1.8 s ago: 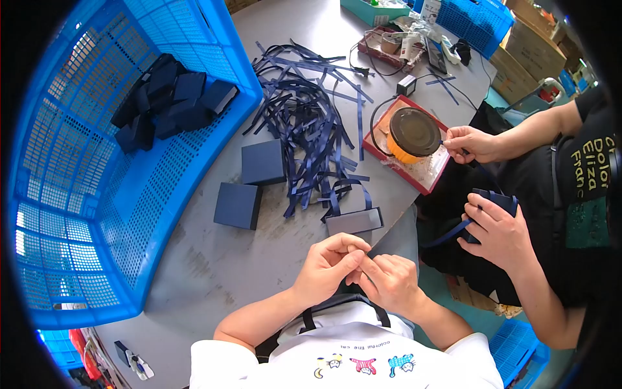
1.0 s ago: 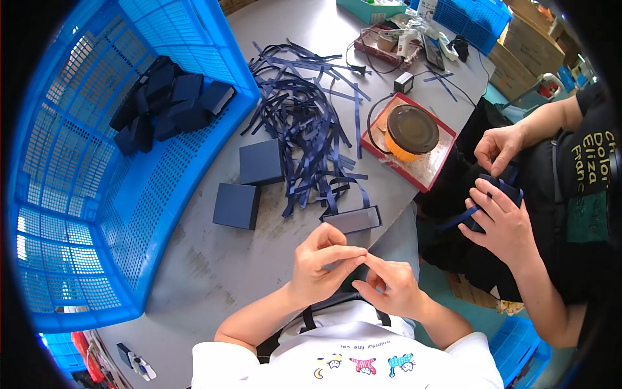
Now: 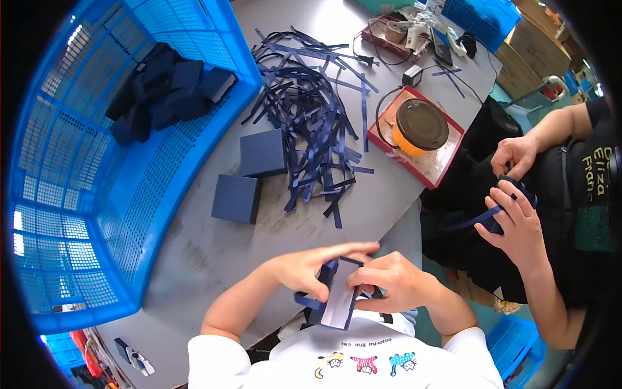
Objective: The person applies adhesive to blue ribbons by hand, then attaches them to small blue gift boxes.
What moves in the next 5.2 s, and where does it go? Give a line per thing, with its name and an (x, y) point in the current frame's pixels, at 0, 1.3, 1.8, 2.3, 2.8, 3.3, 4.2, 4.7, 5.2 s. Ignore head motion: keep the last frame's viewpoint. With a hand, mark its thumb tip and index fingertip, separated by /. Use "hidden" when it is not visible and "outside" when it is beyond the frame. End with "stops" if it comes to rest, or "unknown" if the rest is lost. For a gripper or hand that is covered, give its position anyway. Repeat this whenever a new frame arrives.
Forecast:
small navy gift box: (333, 294) (318, 303) (323, 261) (316, 219) (294, 176) (392, 239) (379, 216) (375, 228) (371, 230)
navy ribbon strip: hidden (336, 187) (340, 172) (382, 222) (435, 209) (433, 186) (442, 197) (431, 225) (425, 237)
left hand: (332, 304)/(377, 250) (314, 315)/(334, 269) (323, 274)/(331, 220) (317, 216)/(313, 185) (295, 187)/(269, 136) (388, 250)/(399, 218) (378, 216)/(385, 184) (371, 240)/(383, 194) (369, 246)/(384, 195)
right hand: (358, 304)/(357, 288) (357, 186)/(355, 184) (361, 164)/(358, 179) (397, 180)/(394, 196) (465, 170)/(460, 174) (455, 141)/(453, 148) (464, 158)/(464, 165) (422, 232)/(430, 233) (407, 245)/(418, 247)

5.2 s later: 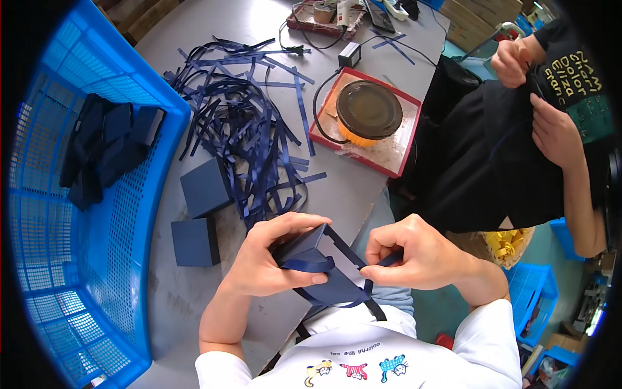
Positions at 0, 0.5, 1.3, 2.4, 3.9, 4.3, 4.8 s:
small navy gift box: (324, 265) (324, 262) (322, 246) (351, 269) (360, 233) (332, 271) (325, 290)
navy ribbon strip: (389, 259) (386, 253) (373, 215) hidden (415, 188) (378, 264) (371, 262)
left hand: (326, 282)/(330, 222) (328, 277)/(328, 219) (321, 248)/(314, 206) (357, 251)/(355, 223) (369, 230)/(367, 201) (335, 280)/(338, 236) (333, 308)/(338, 258)
right hand: (369, 274)/(384, 271) (367, 265)/(379, 260) (395, 195)/(380, 201) (241, 160)/(204, 172) (407, 138)/(412, 153) (372, 241)/(389, 248) (356, 273)/(367, 272)

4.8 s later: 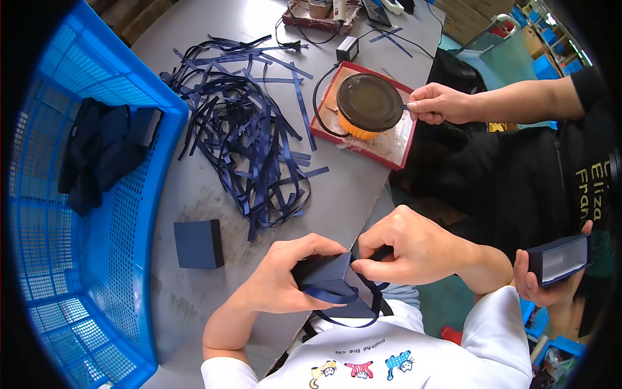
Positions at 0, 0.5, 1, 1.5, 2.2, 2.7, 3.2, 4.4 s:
small navy gift box: (333, 285) (336, 276) (261, 359) hidden hidden hidden hidden hidden
small navy gift box: (199, 244) (199, 244) (199, 244) (199, 244) (209, 249) (242, 299) (287, 309) (356, 273)
navy ribbon strip: (380, 255) (370, 235) (293, 308) hidden hidden hidden hidden hidden
navy ribbon strip: hidden hidden hidden hidden hidden (266, 235) (311, 283) (413, 180)
left hand: (343, 303)/(346, 252) (340, 291)/(338, 243) (264, 363)/(256, 329) outside (221, 260)/(179, 231) (241, 319)/(209, 296) (286, 329)/(275, 298) (349, 281)/(371, 240)
right hand: (365, 267)/(375, 265) (360, 248)/(364, 226) (317, 217)/(320, 216) (302, 224)/(307, 224) (301, 225)/(306, 225) (257, 231)/(258, 226) (313, 274)/(298, 268) (421, 120)/(416, 131)

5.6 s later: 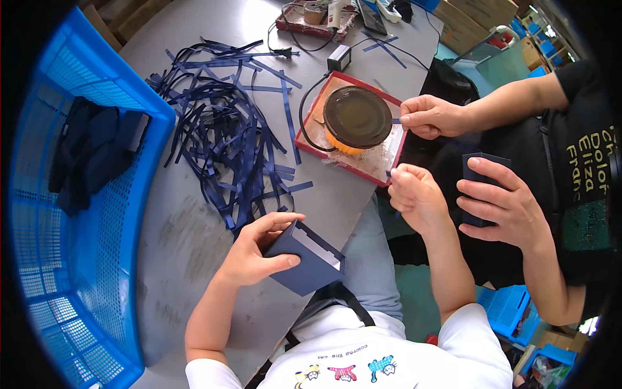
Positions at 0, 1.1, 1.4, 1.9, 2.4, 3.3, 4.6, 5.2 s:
small navy gift box: (305, 259) (282, 291) (283, 282) (290, 268) (308, 260) (344, 241) (316, 304) (303, 276)
navy ribbon strip: (393, 194) (343, 279) (335, 265) (342, 235) (379, 221) (391, 198) (355, 267) (318, 214)
left hand: (302, 263)/(303, 217) (283, 303)/(286, 252) (281, 293)/(282, 242) (287, 272)/(285, 228) (311, 261)/(310, 225) (350, 242)/(350, 211) (320, 315)/(319, 270) (296, 287)/(284, 245)
right hand: (398, 171)/(404, 185) (332, 289)/(342, 285) (334, 271)/(338, 261) (367, 215)/(356, 218) (418, 158)/(409, 160) (392, 135)/(392, 144) (339, 281)/(349, 275) (338, 295)/(344, 278)

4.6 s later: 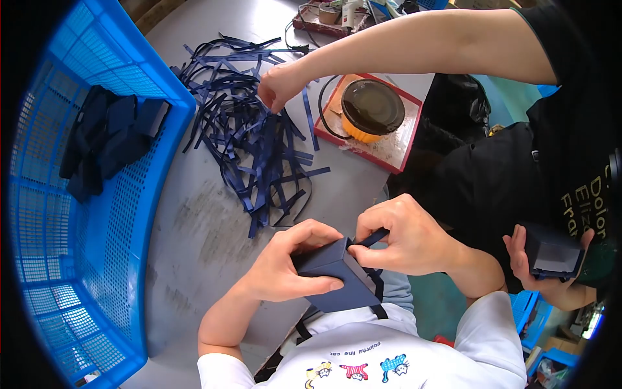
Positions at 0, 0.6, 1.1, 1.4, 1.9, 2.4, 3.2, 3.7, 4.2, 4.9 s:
small navy gift box: (337, 275) (323, 250) (302, 321) (324, 303) (334, 303) (335, 299) (358, 253) (351, 253) (351, 252) (321, 236)
navy ribbon strip: (375, 237) (339, 188) (277, 317) (318, 302) (324, 302) (320, 307) (333, 270) (327, 267) (327, 265) (295, 239)
navy ribbon strip: hidden hidden (302, 176) (298, 176) (332, 213) (354, 242) (385, 202) (406, 132) (399, 130) (399, 204)
left hand: (341, 286)/(340, 241) (317, 259)/(306, 218) (308, 310)/(341, 290) (324, 300)/(345, 276) (343, 307)/(357, 264) (342, 308)/(351, 254) (358, 251)/(369, 209) (350, 250)/(363, 216) (349, 250)/(363, 217) (316, 237)/(322, 192)
right hand: (360, 250)/(370, 245) (356, 270)/(363, 254) (346, 298)/(340, 286) (331, 176)/(330, 170) (381, 229)/(380, 226) (392, 232)/(382, 222) (404, 160)/(398, 166) (408, 125)/(406, 135) (403, 124)/(404, 134) (380, 224)/(390, 229)

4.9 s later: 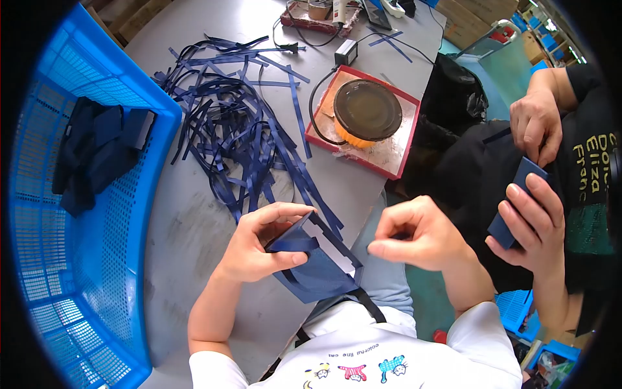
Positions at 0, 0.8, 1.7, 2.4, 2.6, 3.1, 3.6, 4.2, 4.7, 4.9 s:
small navy gift box: (315, 259) (309, 268) (309, 238) (340, 238) (339, 237) (331, 260) (328, 285) (327, 282) (269, 334) outside
navy ribbon strip: (288, 263) (283, 272) (290, 244) (327, 246) (326, 246) (310, 246) (315, 290) (315, 286) (259, 328) hidden
navy ribbon strip: (397, 236) (371, 255) (402, 185) (398, 188) (396, 188) (400, 229) (386, 257) (373, 252) (319, 293) (287, 378)
left hand: (309, 260)/(314, 211) (307, 278)/(309, 222) (310, 229)/(308, 197) (344, 236)/(342, 204) (343, 237)/(342, 204) (332, 258)/(334, 217) (330, 295)/(337, 248) (330, 291)/(336, 248) (273, 337)/(271, 305) outside/(265, 378)
right hand: (377, 248)/(387, 251) (360, 265)/(370, 257) (444, 154)/(431, 153) (403, 127)/(402, 144) (398, 128)/(400, 143) (386, 201)/(398, 216) (362, 270)/(376, 269) (358, 260)/(369, 255) (343, 218)/(343, 214) (307, 229)/(311, 225)

